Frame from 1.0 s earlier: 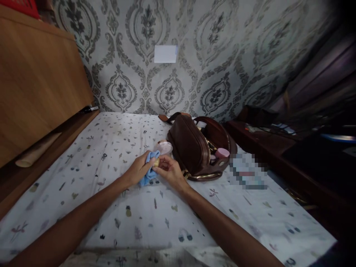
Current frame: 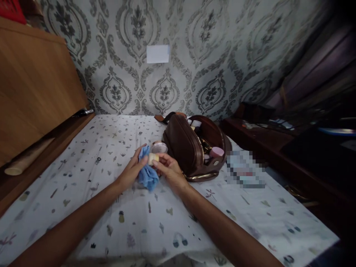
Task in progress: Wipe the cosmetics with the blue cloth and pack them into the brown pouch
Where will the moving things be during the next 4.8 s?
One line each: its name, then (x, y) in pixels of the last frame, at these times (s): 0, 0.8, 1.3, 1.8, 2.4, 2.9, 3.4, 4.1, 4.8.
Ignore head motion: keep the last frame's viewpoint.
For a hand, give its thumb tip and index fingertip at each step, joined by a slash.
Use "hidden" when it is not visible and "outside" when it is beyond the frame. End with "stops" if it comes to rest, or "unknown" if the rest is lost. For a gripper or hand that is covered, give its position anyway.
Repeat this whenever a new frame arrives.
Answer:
left hand: (149, 156)/(149, 146) (152, 166)/(150, 158) (151, 166)/(150, 155) (147, 161)/(150, 163) (156, 172)/(155, 157) (152, 169)/(152, 158) (150, 166)/(150, 158) (148, 160)/(147, 165) (151, 168)/(153, 158)
right hand: (152, 162)/(153, 158) (153, 162)/(153, 160) (155, 160)/(152, 162) (150, 165)/(152, 167) (155, 159)/(151, 166) (156, 159)/(151, 159) (153, 162)/(154, 156) (150, 166)/(152, 156) (156, 156)/(155, 168)

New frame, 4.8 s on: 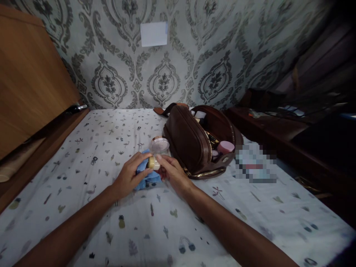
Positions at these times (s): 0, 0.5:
left hand: (151, 168)/(153, 156) (153, 176)/(149, 150)
right hand: (156, 154)/(156, 167) (160, 150)/(154, 159)

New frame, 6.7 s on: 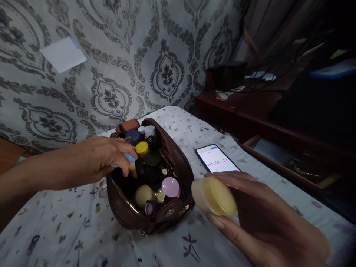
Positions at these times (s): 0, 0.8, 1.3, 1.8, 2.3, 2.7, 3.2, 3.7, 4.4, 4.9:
blue cloth: hidden hidden (126, 152) (125, 151) (103, 168) (80, 186) (79, 220) (85, 213) (77, 230) (71, 257)
small jar with yellow lid: (214, 197) (155, 159) (141, 156) (143, 156) (141, 156) (143, 158) (137, 147) (136, 144) stops
clear powder jar with pink lid: (102, 187) (102, 187) (102, 187) (102, 187) (102, 187) (102, 187) (102, 187) (102, 187) (84, 217) (82, 237)
right hand: (210, 205)/(212, 179) (158, 168)/(152, 155) (145, 157)/(145, 159) (146, 152)/(146, 157) (161, 157)/(153, 165) (155, 165)/(148, 162) (139, 147)/(136, 143) (138, 143)/(133, 140) outside/(95, 214) (83, 236)/(99, 201)

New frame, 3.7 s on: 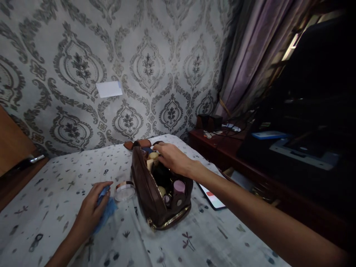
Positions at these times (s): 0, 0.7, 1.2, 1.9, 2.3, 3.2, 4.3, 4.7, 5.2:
blue cloth: (106, 206) (100, 219) (91, 244) (102, 224) (96, 233) (88, 249) (86, 239) (87, 240) (92, 251)
clear powder jar with pink lid: (124, 191) (113, 205) (108, 223) (102, 238) (96, 242) (100, 229) (97, 238) (92, 252) (103, 228)
left hand: (109, 189)/(112, 183) (114, 203)/(115, 193) (97, 250)/(101, 210) (100, 229)/(110, 206) (97, 228)/(100, 235) (81, 257)/(97, 250) (83, 241)/(93, 218) (82, 242)/(94, 218) (84, 260)/(97, 237)
right hand: (158, 155)/(153, 153) (112, 252)/(119, 206) (107, 223)/(115, 200) (95, 261)/(113, 200) (96, 263)/(107, 220) (109, 226)/(107, 219) (109, 230)/(101, 226) (103, 250)/(100, 241) (103, 244)/(106, 220)

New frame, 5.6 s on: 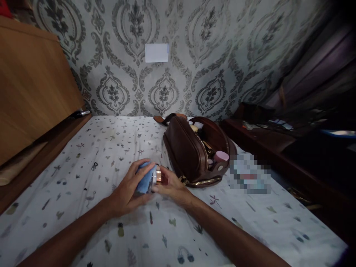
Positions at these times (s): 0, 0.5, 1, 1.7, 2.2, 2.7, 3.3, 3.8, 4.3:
blue cloth: (145, 179) (144, 181) (140, 180) (140, 195) (142, 184) (141, 187) (143, 179) (139, 189) (143, 181)
left hand: (150, 192)/(154, 164) (152, 192)/(152, 164) (147, 176)/(148, 162) (143, 163)/(145, 168) (154, 183)/(152, 162) (151, 179)/(151, 166) (154, 191)/(151, 164) (149, 177)/(152, 170) (154, 194)/(154, 166)
right hand: (153, 190)/(150, 172) (154, 187)/(150, 172) (148, 196)/(151, 161) (151, 187)/(155, 166) (149, 190)/(155, 163) (150, 188)/(156, 166) (161, 173)/(156, 176) (149, 196)/(151, 166) (162, 168)/(154, 179)

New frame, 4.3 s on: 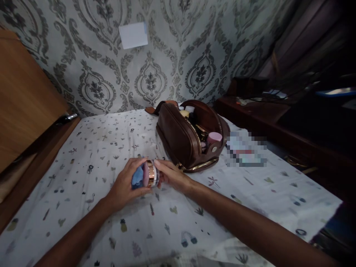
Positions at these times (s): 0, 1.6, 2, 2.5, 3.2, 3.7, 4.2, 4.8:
blue cloth: (138, 177) (128, 171) (134, 162) (150, 172) (153, 161) (142, 161) stops
clear powder jar with pink lid: (150, 174) (144, 173) (149, 168) (159, 160) (160, 159) (154, 166) (155, 167) (153, 169)
left hand: (151, 187)/(147, 159) (135, 163)/(137, 156) (142, 154)/(142, 149) (154, 153)/(147, 144) (151, 169)/(162, 153) (144, 154)/(143, 154) (155, 181)/(144, 145) (156, 183)/(147, 149)
right hand: (154, 160)/(149, 172) (162, 167)/(156, 172) (167, 169)/(151, 160) (148, 181)/(156, 148) (152, 168)/(150, 155) (149, 182)/(146, 155) (156, 177)/(149, 151) (159, 157)/(149, 153)

